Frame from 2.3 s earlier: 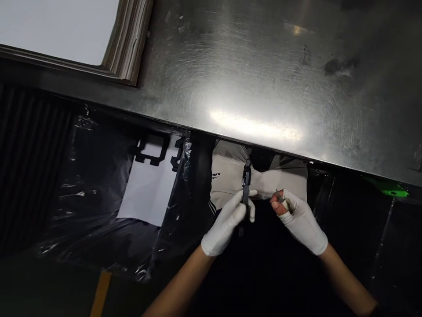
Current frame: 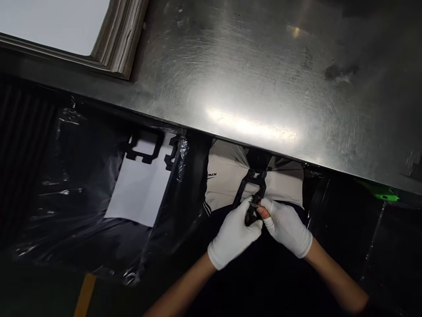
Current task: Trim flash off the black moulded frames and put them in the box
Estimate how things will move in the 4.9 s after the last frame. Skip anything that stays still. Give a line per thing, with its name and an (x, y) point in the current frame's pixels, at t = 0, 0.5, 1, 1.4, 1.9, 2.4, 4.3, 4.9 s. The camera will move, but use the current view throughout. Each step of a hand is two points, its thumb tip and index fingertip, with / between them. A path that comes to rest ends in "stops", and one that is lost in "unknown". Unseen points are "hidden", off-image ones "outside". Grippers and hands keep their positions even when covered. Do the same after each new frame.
black moulded plastic frame: (251, 195) (251, 198) (270, 168) (365, 127) (340, 129) (332, 138) hidden (382, 300)
metal trimming knife: (260, 207) (268, 204) (354, 207) (301, 170) (315, 152) (369, 150) outside outside
left hand: (195, 226)/(197, 209) (196, 226)/(200, 210) (154, 213)/(182, 193) (266, 110)/(253, 119) (260, 110)/(251, 126) (223, 75)/(220, 107) unknown
right hand: (194, 214)/(193, 215) (199, 212)/(203, 220) (265, 207)/(249, 197) (225, 147)/(220, 138) (254, 133)/(239, 129) (266, 116)/(260, 95) unknown

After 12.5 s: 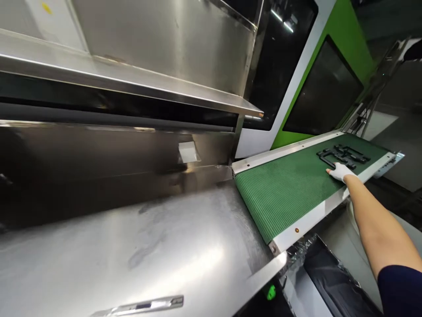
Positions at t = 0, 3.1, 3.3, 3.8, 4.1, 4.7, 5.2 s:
metal trimming knife: (138, 307) (160, 255) (159, 293) outside outside outside outside
black moulded plastic frame: (335, 159) outside outside outside outside outside outside
right hand: (261, 171)/(269, 167) outside unknown

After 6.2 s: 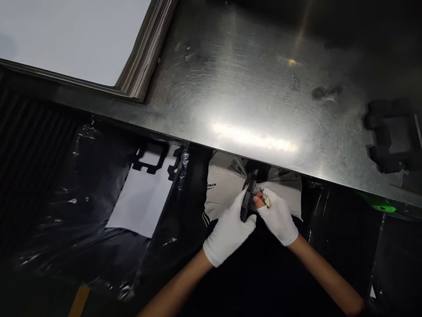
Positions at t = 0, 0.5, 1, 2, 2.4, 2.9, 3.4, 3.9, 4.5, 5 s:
metal trimming knife: (264, 197) (260, 198) (282, 194) (251, 218) (251, 221) (251, 222) (252, 220) (289, 213) (331, 161) (278, 164)
black moulded plastic frame: (249, 195) (248, 195) (250, 194) (230, 200) (230, 202) (229, 205) (229, 205) (224, 197) (257, 133) (248, 145)
left hand: (188, 221)/(188, 195) (184, 221)/(185, 197) (175, 217)/(185, 206) (183, 227)/(176, 222) (184, 228)/(176, 225) (185, 227)/(174, 231) (185, 225)/(174, 232) (164, 218)/(161, 244) (195, 119)/(193, 153) (208, 122)/(209, 160)
right hand: (191, 203)/(193, 208) (186, 204)/(187, 208) (202, 200)/(202, 196) (190, 227)/(196, 236) (190, 232)/(196, 236) (190, 232)/(197, 240) (191, 230)/(196, 235) (222, 223)/(222, 231) (255, 169)/(254, 151) (210, 166)/(208, 162)

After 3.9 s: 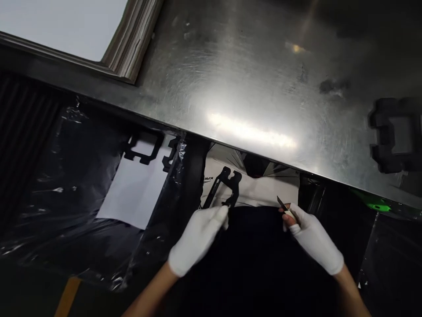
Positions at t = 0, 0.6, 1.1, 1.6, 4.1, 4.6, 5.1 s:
metal trimming knife: (288, 211) (334, 161) (283, 162) (306, 148) (353, 115) (353, 115) (317, 194)
black moulded plastic frame: (222, 194) (259, 129) (248, 143) (244, 147) (152, 213) stops
black moulded plastic frame: (398, 135) (398, 135) (398, 135) (398, 135) hidden (183, 197) (237, 198)
left hand: (162, 213)/(157, 239) (201, 108)/(198, 146) (215, 113)/(214, 154) (217, 111)/(213, 152) (64, 154)/(76, 155) (112, 215)/(124, 221) (181, 233)/(180, 220)
right hand: (220, 219)/(220, 227) (257, 166)/(256, 148) (212, 162)/(208, 157) (240, 145)/(236, 150) unknown

